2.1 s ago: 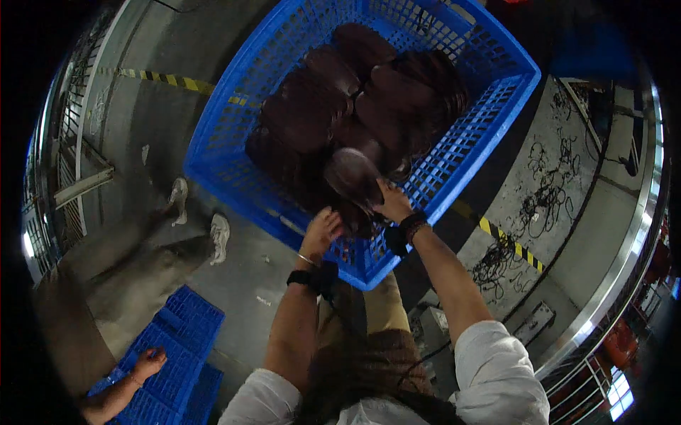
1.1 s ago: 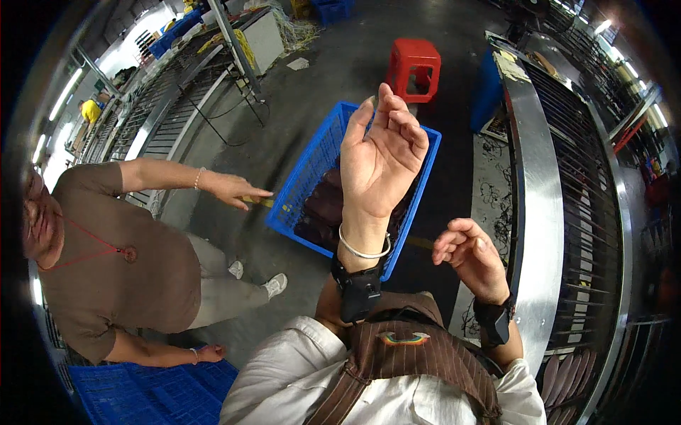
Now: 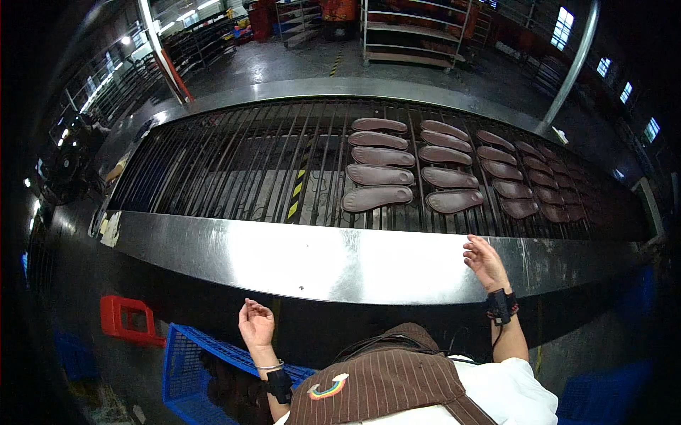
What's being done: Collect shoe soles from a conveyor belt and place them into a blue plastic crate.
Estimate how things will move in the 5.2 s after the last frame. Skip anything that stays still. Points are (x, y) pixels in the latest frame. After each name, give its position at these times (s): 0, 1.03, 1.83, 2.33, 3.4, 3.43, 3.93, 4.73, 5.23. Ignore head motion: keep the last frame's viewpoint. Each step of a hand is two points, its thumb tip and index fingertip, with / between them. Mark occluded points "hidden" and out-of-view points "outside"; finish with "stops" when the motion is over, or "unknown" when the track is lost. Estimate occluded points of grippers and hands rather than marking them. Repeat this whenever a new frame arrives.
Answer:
stack of brown shoe soles: (378, 198) (378, 198) (375, 167) (381, 147) (372, 108) (365, 110) (390, 117) (345, 230) (307, 361)
stack of brown shoe soles: (445, 131) (445, 131) (432, 121) (435, 120) (440, 156) (434, 164) (448, 178) (450, 195) (360, 256)
left hand: (244, 303)/(245, 299) (341, 209)/(341, 215) (350, 192)/(353, 197) (354, 165)/(354, 170) (356, 121)/(356, 123) (357, 121)/(356, 125) (358, 127)/(360, 128) (290, 258)/(300, 247) (291, 344)/(302, 327)
right hand: (476, 241)/(469, 238) (561, 177)/(557, 175) (439, 131)/(442, 120) (436, 123)/(442, 123) (442, 159)/(435, 160) (440, 167)/(432, 168) (446, 179)/(432, 179) (442, 195)/(439, 172) (360, 228)/(348, 211)

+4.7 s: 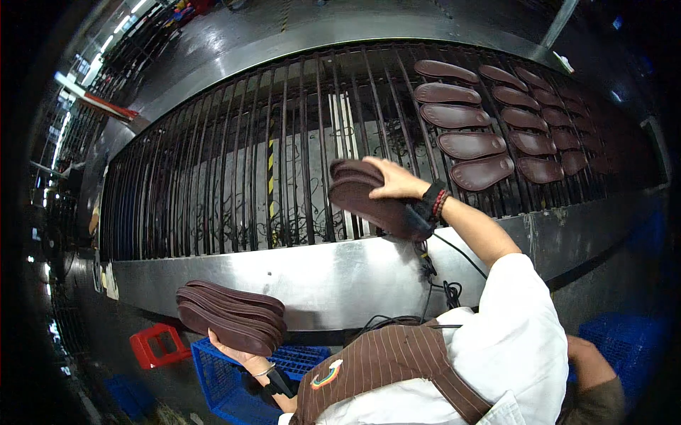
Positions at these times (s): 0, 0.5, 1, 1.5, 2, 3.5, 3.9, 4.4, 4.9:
stack of brown shoe soles: (231, 316) (254, 378) outside outside outside (248, 404) (267, 411) (244, 399) (235, 394)
stack of brown shoe soles: (378, 199) (267, 292) (267, 408) (233, 395) (213, 379) (245, 361) stops
left hand: (211, 330)/(222, 308) (240, 395)/(249, 374) outside outside outside (254, 411)/(254, 406) (274, 415)/(276, 409) (244, 403)/(251, 402) (272, 402)/(274, 398)
right hand: (372, 194)/(366, 157) (236, 323)/(233, 286) outside (208, 410)/(216, 404) (207, 387)/(211, 386) (243, 381)/(242, 376) (249, 379)/(246, 378) (232, 379)/(236, 375) (225, 359)/(224, 352)

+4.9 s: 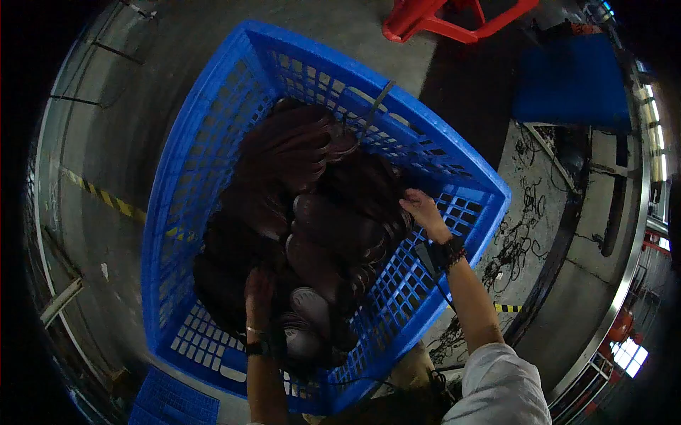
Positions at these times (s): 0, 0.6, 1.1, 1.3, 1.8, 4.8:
stack of brown shoe soles: (372, 186) (368, 193) (387, 173) (367, 170) (381, 178) hidden
left hand: (257, 278)/(261, 267) (283, 342)/(279, 334) (256, 250)/(233, 237) (258, 246)/(239, 235) (291, 298)/(287, 291) unknown
right hand: (399, 201)/(406, 189) (367, 228)/(362, 198) (400, 169)/(399, 155) (384, 174)/(385, 157) (344, 225)/(356, 206) outside

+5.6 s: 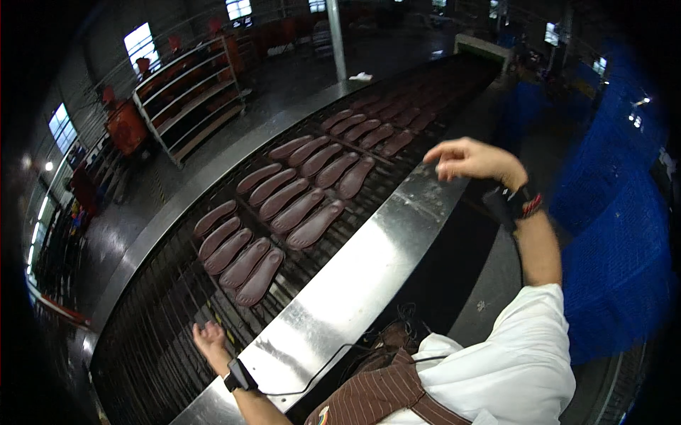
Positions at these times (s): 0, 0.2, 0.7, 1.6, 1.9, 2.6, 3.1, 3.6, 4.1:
stack of brown shoe soles: (260, 277) (260, 277) (249, 267) (227, 238) (219, 223) (220, 205) (238, 276) (286, 397) outside
stack of brown shoe soles: (259, 177) (259, 177) (259, 177) (268, 184) (268, 184) (297, 213) (312, 226) (318, 256) (283, 277)
left hand: (196, 323)/(202, 322) (241, 316)/(247, 321) (250, 302)/(256, 304) (213, 264)/(219, 266) (208, 243)/(212, 247) (209, 215)/(212, 218) (233, 329)/(238, 325) (304, 402)/(302, 392) outside
right hand: (440, 169)/(429, 161) (367, 94)/(363, 92) (286, 182)/(283, 174) (272, 185)/(274, 183) (271, 188)/(274, 189) (300, 210)/(299, 217) (314, 226)/(305, 233) (311, 245)/(308, 250) (267, 262)/(241, 250)

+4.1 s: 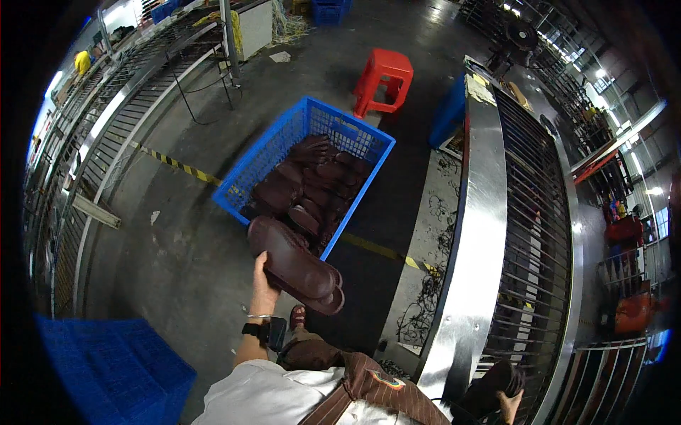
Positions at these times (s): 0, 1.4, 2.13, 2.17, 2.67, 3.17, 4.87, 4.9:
stack of brown shoe soles: (295, 265) (291, 144) (292, 132) (297, 134) (313, 135) hidden hidden hidden
stack of brown shoe soles: (492, 391) (326, 163) (303, 168) (303, 168) (303, 168) hidden hidden hidden
stack of brown shoe soles: hidden hidden hidden hidden hidden (489, 312) (471, 422) (470, 422)
left hand: (266, 253)/(277, 249) (265, 189)/(270, 192) (270, 177)/(259, 182) (274, 179)/(264, 184) (240, 231)/(234, 238) (298, 166)/(296, 167) (473, 395)/(467, 395) (468, 399)/(462, 398)
right hand: (505, 388)/(524, 379) (313, 175)/(318, 175) (351, 199)/(352, 199) (353, 200)/(354, 200) (382, 185)/(384, 181) (421, 262)/(425, 260) outside outside

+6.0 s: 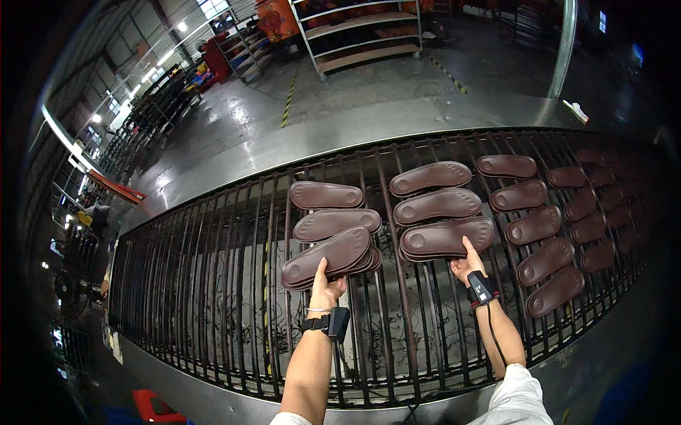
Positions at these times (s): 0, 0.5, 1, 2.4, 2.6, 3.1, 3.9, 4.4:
stack of brown shoe soles: (328, 258) (332, 216) (331, 184) outside outside hidden outside outside
stack of brown shoe soles: (447, 238) (441, 195) (430, 165) outside outside hidden outside outside
left hand: (328, 260)/(329, 273) (328, 220)/(330, 222) (334, 190)/(326, 202) outside outside outside outside outside
right hand: (466, 238)/(458, 247) (457, 196)/(453, 217) (458, 157)/(451, 164) outside outside outside outside outside

